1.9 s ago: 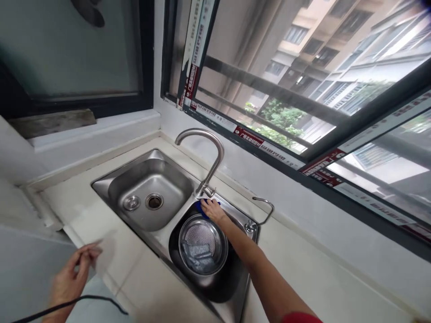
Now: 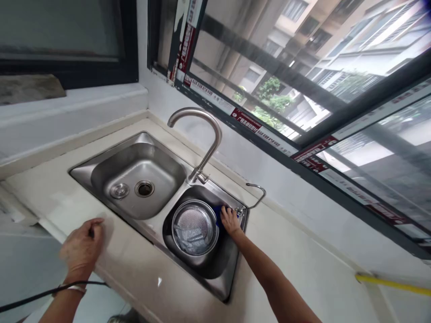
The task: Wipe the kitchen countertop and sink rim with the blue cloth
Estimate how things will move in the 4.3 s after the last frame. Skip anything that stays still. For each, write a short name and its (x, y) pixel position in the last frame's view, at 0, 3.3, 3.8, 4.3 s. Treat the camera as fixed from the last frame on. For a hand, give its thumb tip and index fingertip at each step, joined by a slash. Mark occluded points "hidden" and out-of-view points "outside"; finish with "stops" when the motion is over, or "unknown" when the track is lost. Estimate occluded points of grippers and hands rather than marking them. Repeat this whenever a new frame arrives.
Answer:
blue cloth: (220, 214) hidden (209, 198) (209, 202)

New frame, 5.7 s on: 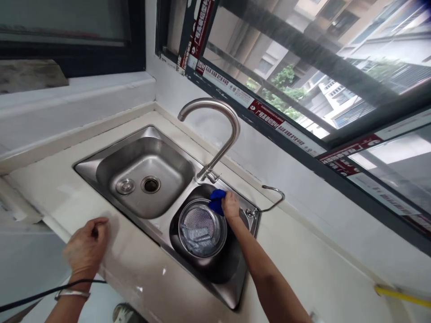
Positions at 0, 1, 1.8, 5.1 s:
blue cloth: (217, 201) (218, 204) (225, 213) (193, 199)
right hand: (224, 199)/(224, 196) (226, 199)/(226, 197) (235, 210)/(234, 206) (203, 186)/(202, 188)

